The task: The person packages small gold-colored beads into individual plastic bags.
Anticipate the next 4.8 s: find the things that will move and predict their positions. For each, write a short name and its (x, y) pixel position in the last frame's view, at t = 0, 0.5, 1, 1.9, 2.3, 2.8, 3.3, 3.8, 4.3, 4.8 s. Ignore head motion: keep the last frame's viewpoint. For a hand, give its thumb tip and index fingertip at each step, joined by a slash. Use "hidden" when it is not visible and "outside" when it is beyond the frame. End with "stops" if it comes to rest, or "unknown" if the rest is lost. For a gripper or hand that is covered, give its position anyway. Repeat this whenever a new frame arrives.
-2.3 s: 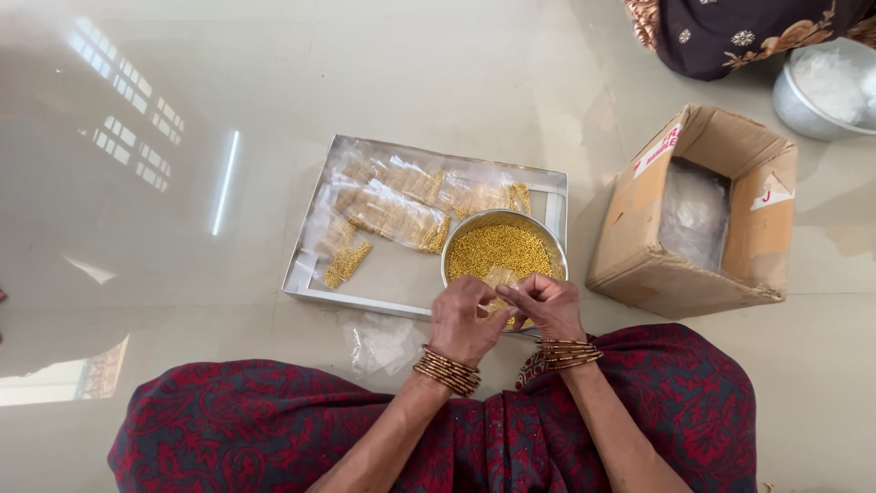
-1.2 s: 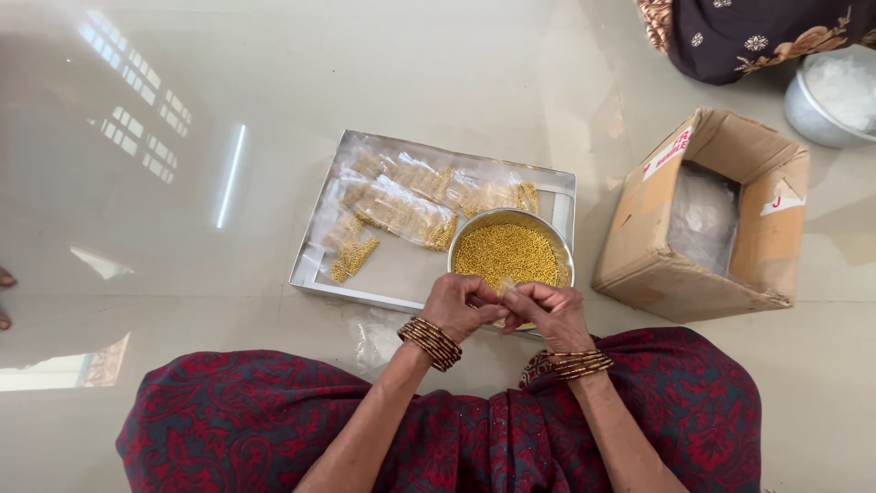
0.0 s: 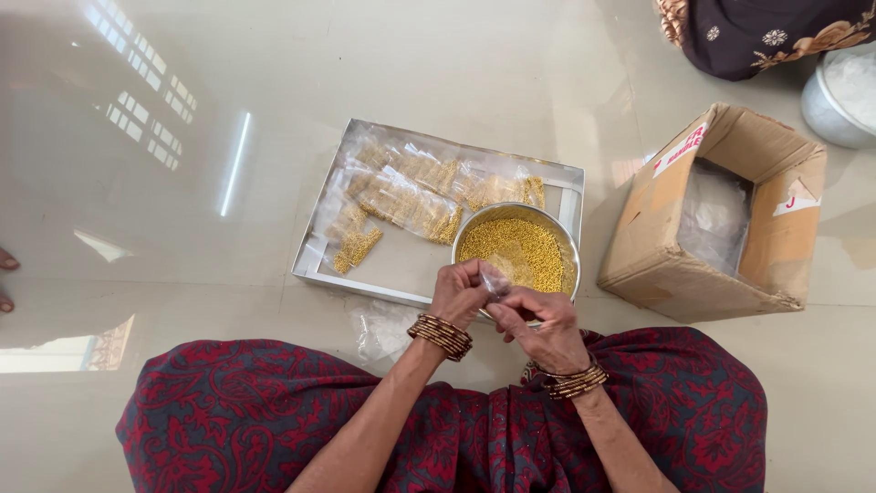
small clear plastic bag: (497, 277) (505, 283) (524, 268) (508, 274) (511, 278) (515, 280) (507, 274) (510, 270) hidden hidden
left hand: (503, 282)/(500, 281) (513, 289)/(501, 267) (496, 278)/(494, 263) (503, 293)/(492, 295) (505, 285)/(493, 290) (502, 276)/(483, 274) (497, 287)/(497, 275) (490, 288)/(495, 282) (489, 254)/(492, 245) (507, 258)/(496, 240)
right hand: (499, 308)/(499, 313) (531, 291)/(527, 290) (548, 280)/(544, 281) (556, 275)/(561, 276) (524, 284)/(523, 276) (552, 277)/(537, 264) (521, 286)/(526, 267) (513, 306)/(503, 282) (524, 272)/(526, 255) (498, 292)/(503, 284)

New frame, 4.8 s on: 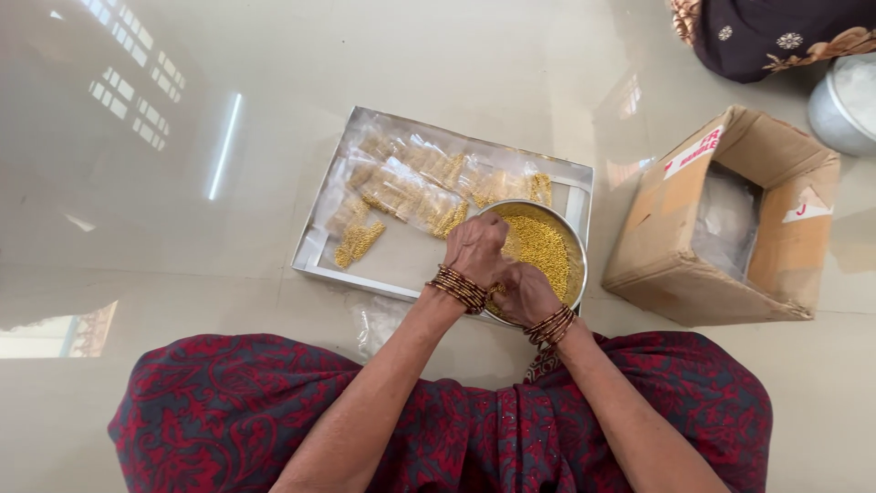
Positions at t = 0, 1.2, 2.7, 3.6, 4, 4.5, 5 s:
small clear plastic bag: hidden hidden hidden (518, 247) (525, 244) (527, 249) (533, 259)
left hand: (511, 261)/(500, 242) (513, 273)/(521, 267) (507, 276)/(510, 269) (524, 255)/(511, 228) (502, 257)/(482, 221) (512, 252)/(522, 258) (532, 281)/(531, 269)
right hand: (499, 293)/(504, 286) (522, 257)/(526, 248) (525, 261)/(524, 255) (512, 269)/(529, 241) (545, 258)/(547, 238) (566, 257)/(564, 244) (546, 273)/(545, 266)

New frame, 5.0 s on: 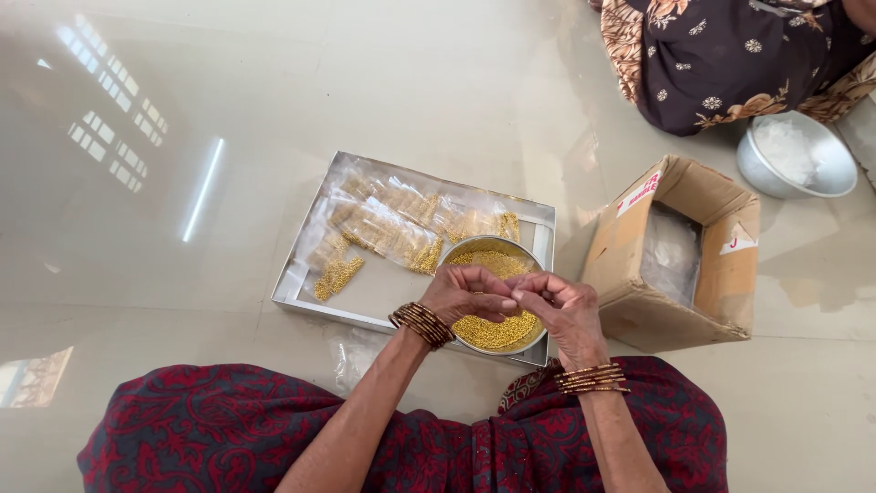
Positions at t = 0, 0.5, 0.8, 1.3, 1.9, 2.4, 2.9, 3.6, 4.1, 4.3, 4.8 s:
small clear plastic bag: (506, 282) (511, 290) (521, 303) (449, 256) (348, 242) (344, 260) stops
small clear plastic bag: hidden hidden hidden hidden (388, 338) (388, 338) (403, 337) (455, 319) (481, 290) (482, 292) (479, 301)
left hand: (506, 302)/(505, 292) (506, 308)/(507, 298) (503, 324)/(508, 309) (443, 252)/(442, 248) (350, 241)/(347, 235) (390, 414)/(385, 413) (398, 390)/(384, 379) (445, 299)/(439, 306) (455, 305)/(461, 310) (455, 303)/(466, 303) (459, 310)/(457, 316)
right hand: (518, 294)/(517, 289) (530, 285)/(526, 277) (557, 267)/(566, 253) (470, 240)/(473, 239) (444, 374)/(440, 360) (429, 359)/(408, 341) (430, 343)/(424, 333) (509, 301)/(484, 305) (509, 301)/(501, 303) (504, 306)/(501, 314) (530, 294)/(506, 309)

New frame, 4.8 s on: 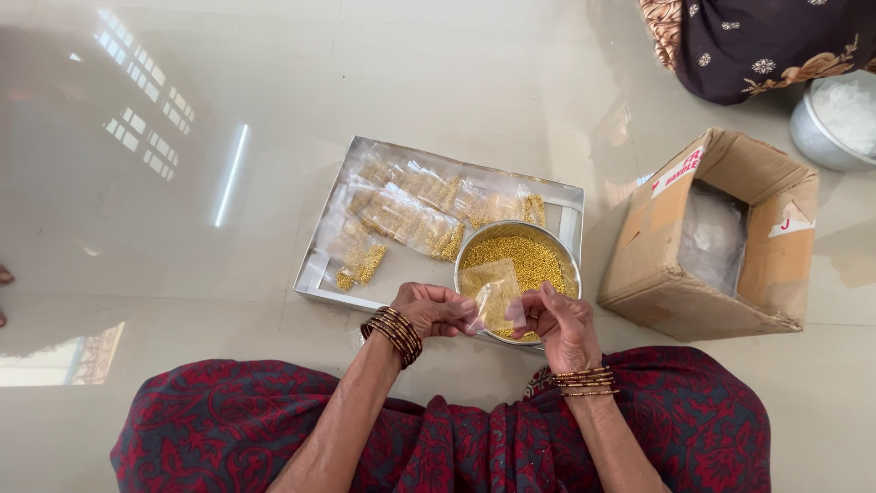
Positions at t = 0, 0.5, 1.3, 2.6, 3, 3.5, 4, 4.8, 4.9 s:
small clear plastic bag: (491, 294) (492, 301) (489, 297) (488, 303) (488, 297) (492, 300) (489, 293) (431, 247) (375, 216)
left hand: (470, 303)/(470, 310) (470, 300)/(463, 308) (466, 300)/(464, 305) (502, 334)/(481, 330) (499, 318)/(481, 322) (483, 299)/(473, 304) (476, 293)/(477, 284) (415, 240)/(428, 219) (352, 216)/(363, 191)
right hand: (547, 288)/(521, 303) (521, 309)/(514, 310) (524, 309)/(517, 309) (503, 314)/(494, 315) (512, 309)/(497, 307) (513, 304)/(505, 310) (527, 304)/(517, 299) (524, 294)/(520, 294) (491, 310)/(487, 305)

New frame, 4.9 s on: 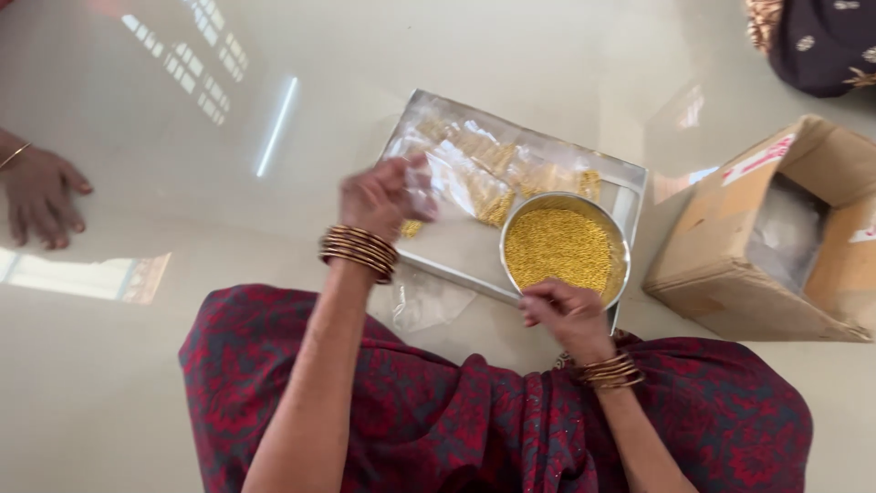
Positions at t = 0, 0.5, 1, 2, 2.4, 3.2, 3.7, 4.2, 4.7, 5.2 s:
small clear plastic bag: (435, 185) (261, 157) (330, 173) (512, 305) (527, 299) (488, 327) stops
small clear plastic bag: (441, 300) (441, 300) (459, 283) (569, 276) (591, 258) (551, 271) (529, 279) (530, 284) hidden hidden
left hand: (411, 183)/(425, 159) (259, 164)/(249, 132) (327, 176)/(327, 144) (499, 285)/(505, 288) (504, 287)/(518, 268) (485, 272)/(466, 290) (505, 275)/(504, 272) (500, 284)/(508, 277) (372, 265)/(366, 258) (371, 258)/(366, 255)
right hand: (534, 295)/(530, 290) (459, 311)/(459, 297) (487, 299)/(484, 292) (590, 282)/(591, 285) (617, 265)/(612, 273) (574, 280)/(579, 293) (604, 265)/(585, 274) (562, 289)/(553, 289) (535, 315)/(530, 308) (504, 320)/(499, 308)

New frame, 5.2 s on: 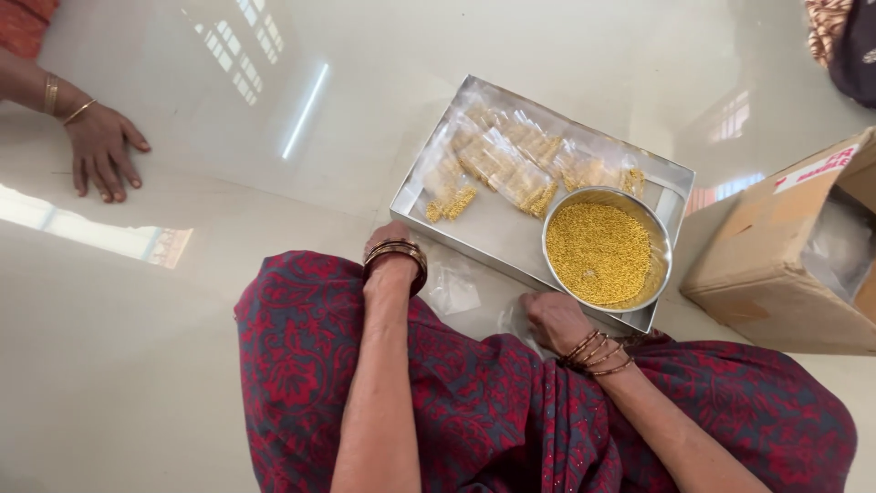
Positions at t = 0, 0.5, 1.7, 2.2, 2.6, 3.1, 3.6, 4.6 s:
small clear plastic bag: (453, 289) (453, 289) (522, 304) (583, 276) (578, 253) (577, 243) (579, 250) (586, 234)
left hand: (404, 247)/(398, 243) (440, 256)/(413, 242) (482, 279)/(471, 280) (544, 266)/(532, 274) (554, 257)/(546, 266) (572, 259)/(559, 261) (547, 248)/(552, 233) (559, 240)/(567, 229)
right hand: (530, 318)/(526, 307) (526, 314)/(523, 302) (549, 301)/(539, 303) (591, 279)/(585, 284) (586, 271)/(576, 275) (556, 271)/(570, 278) (580, 254)/(588, 260) (589, 258)/(610, 239)

